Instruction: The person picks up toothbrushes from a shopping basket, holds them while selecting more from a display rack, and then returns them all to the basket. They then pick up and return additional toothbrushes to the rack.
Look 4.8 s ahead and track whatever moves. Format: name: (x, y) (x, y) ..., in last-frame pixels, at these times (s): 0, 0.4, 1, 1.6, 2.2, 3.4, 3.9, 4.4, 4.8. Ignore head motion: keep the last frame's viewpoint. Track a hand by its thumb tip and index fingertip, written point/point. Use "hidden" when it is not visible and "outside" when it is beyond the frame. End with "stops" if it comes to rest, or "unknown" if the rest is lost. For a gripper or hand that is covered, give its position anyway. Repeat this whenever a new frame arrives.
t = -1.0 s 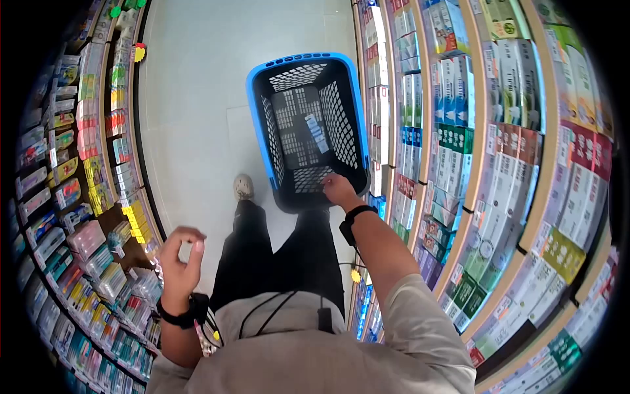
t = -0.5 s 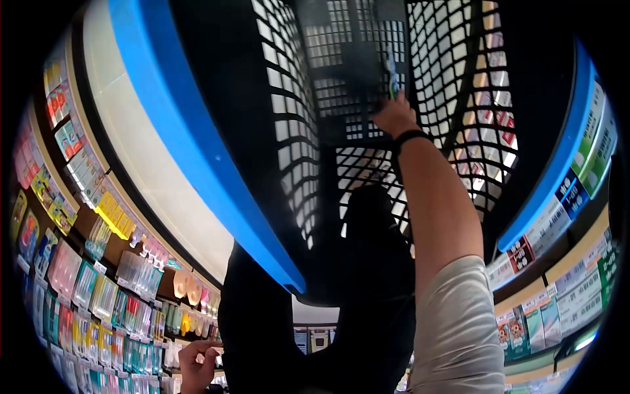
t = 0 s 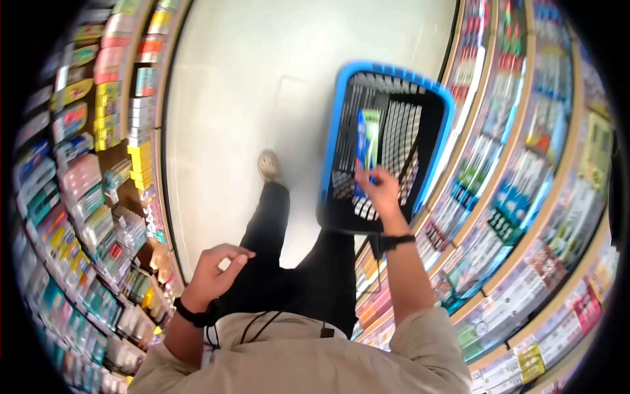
blue and green toothbrush pack: (366, 153) (97, 358) (83, 323) (44, 217) (33, 170) (34, 165) (35, 165) (31, 157) hidden
left hand: (245, 258)/(244, 262) (93, 383)/(84, 367) (81, 335)/(75, 326) (39, 221)/(38, 212) (26, 177)/(28, 173) (26, 177)/(28, 173) (24, 178)/(27, 172) (54, 192)/(56, 187) (51, 263)/(53, 260)
right hand: (358, 178)/(362, 179) (144, 369)/(131, 367) (96, 340)/(90, 324) (34, 221)/(31, 211) (28, 168)/(29, 164) (25, 164)/(28, 160) (23, 165)/(25, 165) (70, 104)/(77, 103) (120, 79)/(128, 78)

